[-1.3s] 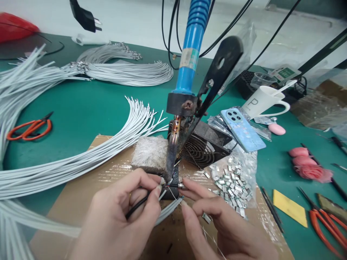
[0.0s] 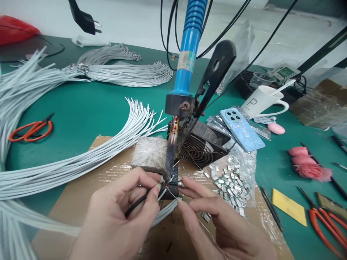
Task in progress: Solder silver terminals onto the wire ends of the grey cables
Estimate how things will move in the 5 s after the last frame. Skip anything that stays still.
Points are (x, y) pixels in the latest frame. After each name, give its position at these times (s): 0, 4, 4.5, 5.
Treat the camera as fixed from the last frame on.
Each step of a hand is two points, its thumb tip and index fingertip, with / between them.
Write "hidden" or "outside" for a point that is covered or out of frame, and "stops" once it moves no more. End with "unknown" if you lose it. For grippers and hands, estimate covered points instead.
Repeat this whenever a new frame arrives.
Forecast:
short black cable with connector: (142, 199) (170, 212) (167, 202) (162, 196)
thin solder wire: (175, 197) (204, 229) (185, 211) (181, 206)
left hand: (166, 182)/(159, 186) (174, 212)/(160, 222) (171, 202)/(160, 210) (168, 198)/(157, 207)
right hand: (183, 204)/(182, 215) (190, 195)/(192, 214) (193, 212)/(194, 231) unknown

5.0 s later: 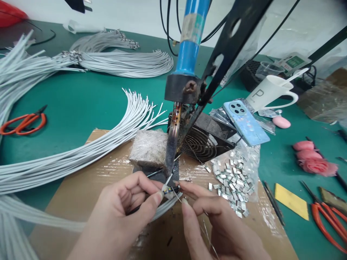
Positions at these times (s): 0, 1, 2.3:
short black cable with connector: (162, 192) (157, 182) (162, 187)
thin solder wire: (182, 202) (174, 192) (180, 192)
left hand: (168, 194)/(157, 203) (167, 179)/(158, 181) (164, 187)/(158, 197)

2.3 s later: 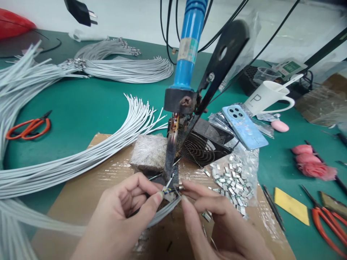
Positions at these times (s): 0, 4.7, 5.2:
right hand: (188, 196)/(190, 209) (185, 196)/(185, 214) (185, 196)/(184, 212)

